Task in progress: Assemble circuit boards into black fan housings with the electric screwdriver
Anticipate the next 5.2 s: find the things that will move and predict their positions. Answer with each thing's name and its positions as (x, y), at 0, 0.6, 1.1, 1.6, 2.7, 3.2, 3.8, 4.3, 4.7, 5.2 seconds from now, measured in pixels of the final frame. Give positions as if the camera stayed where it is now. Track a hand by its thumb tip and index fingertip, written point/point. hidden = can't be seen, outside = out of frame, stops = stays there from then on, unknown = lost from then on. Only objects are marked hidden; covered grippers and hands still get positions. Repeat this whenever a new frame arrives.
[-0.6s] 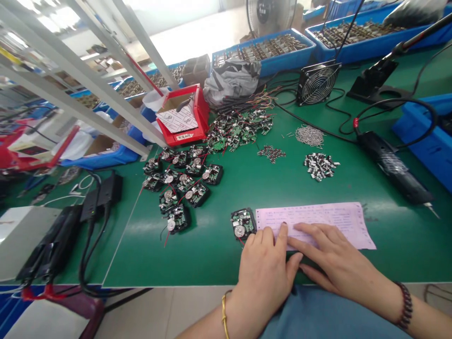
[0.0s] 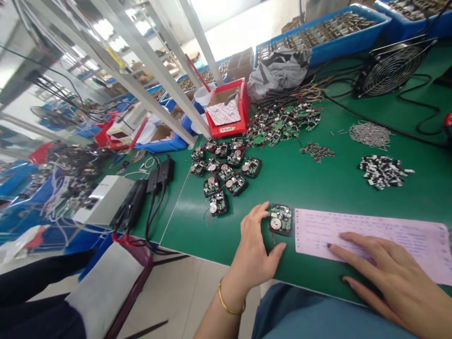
left hand: (278, 240)/(269, 214) (285, 233)/(274, 213) (289, 230)/(274, 211) (290, 229)/(275, 208) (293, 239)/(277, 214) (288, 236)/(284, 223) (290, 232)/(286, 218) (288, 233)/(283, 219) (288, 234)/(274, 216) (288, 233)/(272, 211)
right hand: (350, 276)/(331, 249) (348, 272)/(334, 243) (352, 267)/(339, 238) (350, 261)/(343, 231) (353, 269)/(344, 231) (352, 267)/(342, 233) (350, 259)/(341, 230) (359, 263)/(353, 233) (358, 268)/(352, 234) (367, 257)/(353, 232)

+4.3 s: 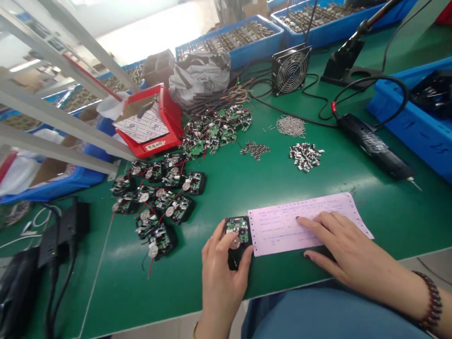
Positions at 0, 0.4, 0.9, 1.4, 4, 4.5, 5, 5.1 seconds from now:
black housing with circuit board: (237, 233) (237, 238) (234, 236) (233, 236) (232, 260) (232, 261) (235, 255) (230, 255)
left hand: (246, 247)/(237, 235) (246, 249)/(226, 236) (246, 247)/(223, 232) (248, 246)/(214, 224) (244, 286)/(212, 240) (243, 293)/(210, 242) (239, 283)/(214, 236) (237, 275)/(212, 235)
right hand: (307, 250)/(298, 223) (308, 255)/(298, 223) (312, 241)/(299, 220) (317, 245)/(305, 221) unknown

